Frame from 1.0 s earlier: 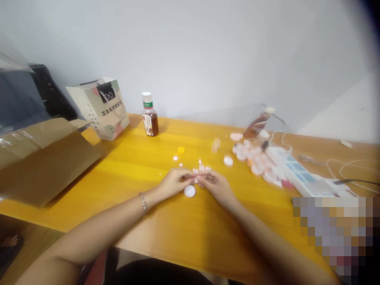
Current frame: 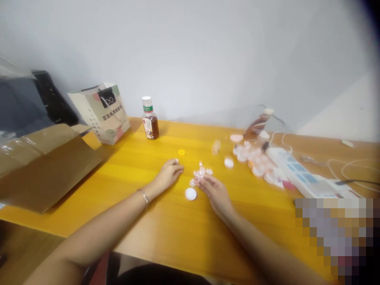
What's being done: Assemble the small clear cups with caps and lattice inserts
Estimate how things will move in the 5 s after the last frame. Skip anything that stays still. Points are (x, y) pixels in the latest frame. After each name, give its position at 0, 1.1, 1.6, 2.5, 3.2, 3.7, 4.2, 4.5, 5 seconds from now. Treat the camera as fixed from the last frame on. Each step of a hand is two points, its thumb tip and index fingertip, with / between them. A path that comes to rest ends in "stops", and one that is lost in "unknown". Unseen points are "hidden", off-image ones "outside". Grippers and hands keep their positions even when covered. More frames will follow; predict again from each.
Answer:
white lattice insert: (198, 175) (201, 174) (196, 177) (194, 180) (203, 174) (218, 169) (215, 169) (211, 171) (201, 177)
white lattice insert: (202, 170) (202, 170) (202, 170) (202, 170) hidden hidden hidden (204, 174) (193, 176)
left hand: (182, 170)/(185, 171) (189, 173)/(189, 173) (192, 176)/(193, 171) (193, 180)/(196, 176) (194, 178)/(199, 172) (209, 173)/(208, 175) (207, 174)/(205, 176) (203, 172)/(200, 172) (192, 177)/(195, 170)
right hand: (200, 178)/(200, 175) (201, 180)/(203, 177) (198, 183)/(197, 178) (196, 185)/(195, 182) (207, 178)/(209, 174) (218, 170)/(219, 167) (216, 170)/(217, 168) (212, 173)/(213, 170) (201, 180)/(202, 178)

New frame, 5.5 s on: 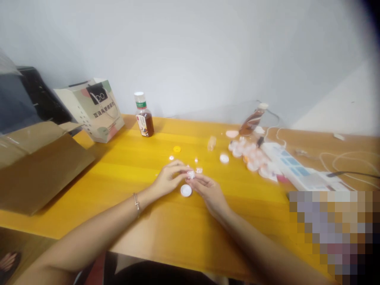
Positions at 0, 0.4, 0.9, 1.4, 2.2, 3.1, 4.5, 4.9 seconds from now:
white round cap: (186, 190) (186, 190) (186, 190) (186, 190) (187, 191) (187, 184) (189, 183) (189, 179)
small clear cup: (211, 146) (211, 146) (211, 146) (211, 146) (211, 146) (211, 146) (194, 151) (186, 158)
small clear cup: (213, 140) (213, 140) (213, 140) (213, 140) (213, 140) (213, 140) (200, 147) (199, 148)
white lattice insert: (191, 174) (191, 175) (191, 175) (187, 177) hidden (188, 181) (189, 181) (189, 176)
left hand: (188, 174)/(194, 170) (188, 175)/(194, 169) (190, 177)/(193, 171) (188, 176)/(189, 173) (186, 189)/(188, 193) (187, 179)/(189, 177) (198, 155)/(199, 146) (185, 155)/(186, 147)
right hand: (192, 180)/(190, 174) (191, 181)/(190, 175) (193, 178)/(191, 175) (189, 184)/(189, 178) (185, 195)/(187, 190) (186, 189)/(185, 182) (188, 189)/(187, 178) (188, 185)/(186, 174)

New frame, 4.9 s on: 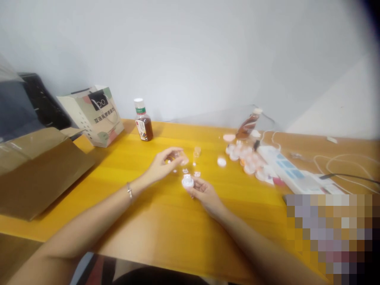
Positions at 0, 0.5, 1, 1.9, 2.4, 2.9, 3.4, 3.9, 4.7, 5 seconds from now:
white round cap: (188, 182) (186, 185) (186, 186) (184, 189) (182, 188) (185, 188) (187, 181) stops
small clear cup: (184, 162) (184, 179) (184, 182) (182, 185) (181, 185) (182, 185) (185, 178) stops
left hand: (183, 159)/(184, 151) (186, 182)/(189, 173) (186, 185)/(186, 176) (180, 183)/(187, 177) (180, 185)/(186, 176) (184, 184)/(185, 183) (187, 187)/(189, 180) (189, 186)/(191, 189) (191, 186)/(191, 184) (190, 186)/(190, 182)
right hand: (186, 188)/(185, 178) (184, 190)/(182, 182) (184, 191)/(181, 185) (182, 193)/(180, 190) (181, 195)/(178, 189) (183, 194)/(181, 191) (190, 184)/(185, 190) (192, 184)/(186, 192) (196, 177)/(185, 186) (194, 183)/(188, 186)

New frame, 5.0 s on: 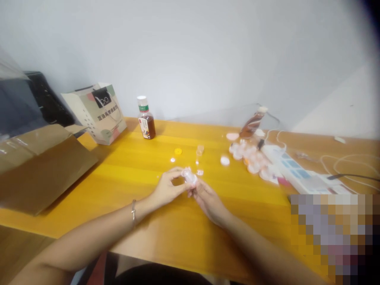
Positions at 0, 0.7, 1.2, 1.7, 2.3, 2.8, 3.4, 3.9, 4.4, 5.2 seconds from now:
white round cap: (191, 180) (218, 163) (241, 158) hidden hidden hidden hidden hidden hidden hidden
yellow round cap: (178, 151) (178, 151) (178, 151) (178, 151) (178, 151) (178, 151) (178, 151) (178, 151) (180, 160) (189, 194)
small white disc: (173, 160) (173, 160) (173, 160) (173, 160) (172, 161) (186, 192) (186, 193) (186, 193) (186, 193) hidden
small clear cup: (189, 177) (216, 161) (240, 155) hidden hidden hidden hidden hidden hidden hidden
left hand: (193, 185)/(193, 181) (194, 204)/(199, 182) (195, 246)/(212, 220) (192, 205)/(200, 198) (174, 161)/(175, 162) (188, 195)/(186, 194) (181, 178)/(180, 175) (174, 159)/(178, 153) (176, 162)/(177, 162) (187, 197)/(189, 192)
right hand: (198, 181)/(191, 185) (215, 164)/(215, 163) (240, 160)/(246, 156) (221, 164)/(222, 165) (190, 193)/(199, 198) (192, 197)/(194, 192) stops

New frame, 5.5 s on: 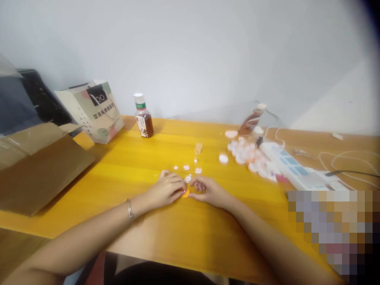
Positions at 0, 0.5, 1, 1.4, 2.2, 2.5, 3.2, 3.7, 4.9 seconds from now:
left hand: (185, 191)/(186, 192) (180, 182)/(184, 180) (156, 175)/(156, 176) (161, 176)/(161, 179) (184, 191)/(187, 190) (184, 192)/(187, 191) (184, 194)/(184, 194) stops
right hand: (190, 195)/(190, 188) (187, 187)/(188, 182) (183, 199)/(185, 192) (185, 202)/(183, 194) (186, 190)/(186, 194) (186, 190)/(185, 195) (188, 198)/(186, 189) (188, 197)/(186, 191) (189, 199)/(183, 197)

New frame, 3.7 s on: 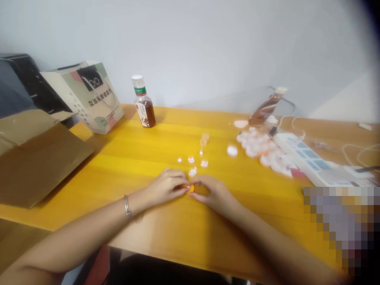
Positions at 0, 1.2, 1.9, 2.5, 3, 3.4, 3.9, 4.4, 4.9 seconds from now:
yellow round cap: (190, 188) (190, 188) (191, 186) (191, 177) stops
tiny white plastic piece: (180, 160) (180, 160) (180, 160) (180, 160) (181, 163) (182, 166) (183, 167) (192, 171) hidden
left hand: (188, 189)/(191, 188) (187, 190)/(189, 190) (189, 184)/(189, 186) (179, 163)/(182, 157) (181, 164)/(183, 164) (182, 165)/(183, 165) (181, 166)/(183, 166) (191, 172)/(194, 174) (191, 171)/(191, 170)
right hand: (192, 192)/(190, 185) (194, 194)/(188, 191) (192, 189)/(188, 186) (192, 181)/(192, 173) stops

